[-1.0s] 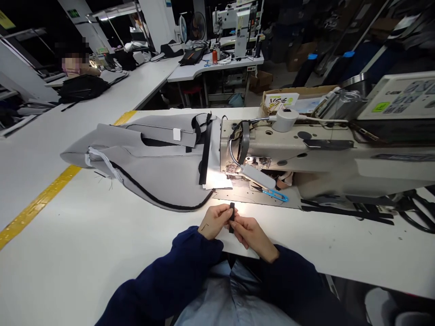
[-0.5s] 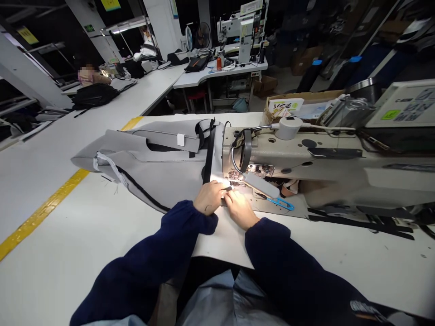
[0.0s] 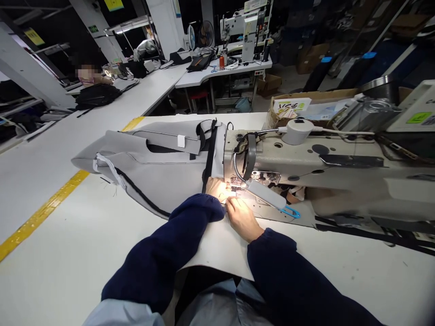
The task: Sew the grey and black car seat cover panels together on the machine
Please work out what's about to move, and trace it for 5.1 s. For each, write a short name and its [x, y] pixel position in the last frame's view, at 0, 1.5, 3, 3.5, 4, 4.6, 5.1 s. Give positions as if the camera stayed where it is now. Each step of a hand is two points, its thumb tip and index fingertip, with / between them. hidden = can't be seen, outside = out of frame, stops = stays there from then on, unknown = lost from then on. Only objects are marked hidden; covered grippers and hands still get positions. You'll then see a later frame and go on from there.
grey and black car seat cover: [158, 165] [160, 162] [130, 211] [134, 220] [134, 245] [135, 250] [138, 216]
left hand: [228, 187]/[226, 190] [221, 186]/[229, 182] [169, 293]/[164, 281] [181, 192]/[183, 170] [175, 232]/[174, 214] [196, 226]/[204, 216] [224, 199]/[218, 195]
right hand: [229, 208]/[225, 203] [239, 219]/[231, 216] unknown

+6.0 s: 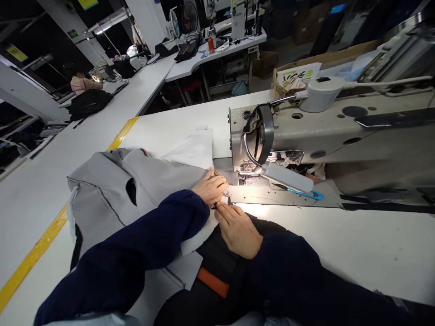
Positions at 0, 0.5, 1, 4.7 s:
grey and black car seat cover: [146, 206] [145, 198] [148, 207] [169, 200]
left hand: [221, 191]/[226, 187] [227, 191]/[225, 185] [232, 184]/[228, 183] [237, 191]/[239, 193]
right hand: [221, 225]/[215, 212] [219, 211]/[216, 205] [234, 200]/[232, 190] [258, 193]/[249, 191]

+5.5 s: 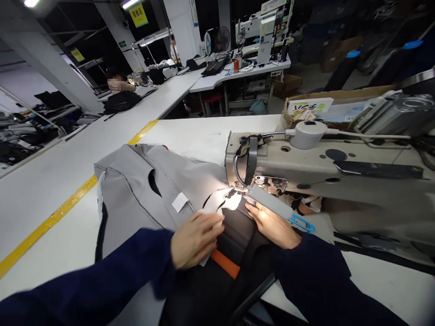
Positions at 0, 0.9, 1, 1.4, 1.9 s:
grey and black car seat cover: [170, 222] [174, 208] [175, 208] [175, 208] [179, 190]
left hand: [213, 244]/[221, 233] [236, 205]/[238, 204] [236, 204]/[237, 205] [238, 205]/[238, 207] [233, 201]/[239, 204]
right hand: [252, 211]/[245, 205] [250, 222]/[241, 214] [250, 221]/[241, 214] [248, 219]/[242, 211] [245, 218]/[241, 207]

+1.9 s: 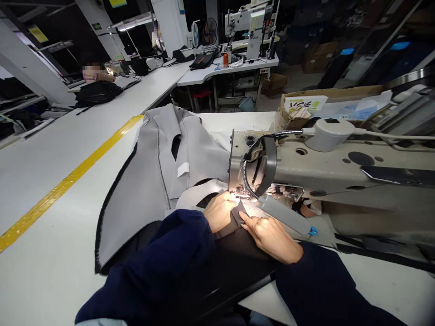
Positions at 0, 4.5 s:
grey and black car seat cover: [170, 197] [193, 152]
left hand: [232, 207]/[238, 209] [231, 200]/[232, 192]

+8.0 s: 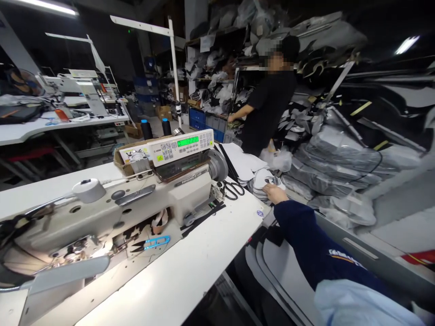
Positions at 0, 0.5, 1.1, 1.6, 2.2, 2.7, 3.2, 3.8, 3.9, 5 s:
small curved grey and black fabric panel: [263, 178] [264, 176] outside outside outside outside outside outside outside outside
right hand: [263, 192]/[264, 191] [276, 179]/[275, 178] outside outside outside outside outside outside outside outside

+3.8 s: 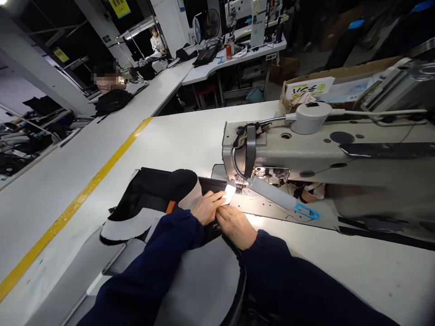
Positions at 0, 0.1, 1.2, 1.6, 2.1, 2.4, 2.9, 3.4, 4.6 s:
small curved grey and black fabric panel: [196, 192] [196, 192] [199, 189] [204, 186] [204, 186] [203, 188] [206, 182] [208, 180] [225, 186]
left hand: [217, 205]/[226, 202] [217, 205]/[225, 202] [224, 203]/[231, 200] [233, 204]/[238, 198] [233, 206]/[240, 199] [232, 207]/[236, 205] [231, 201]/[235, 199] [225, 198]/[230, 198] [230, 207]/[232, 208]
right hand: [220, 216]/[216, 213] [220, 216]/[216, 214] [225, 214]/[219, 211] [231, 214]/[228, 214] [231, 216]/[228, 215] [230, 218]/[226, 216] [238, 207]/[232, 205] [237, 220]/[231, 217] [266, 232]/[246, 222]

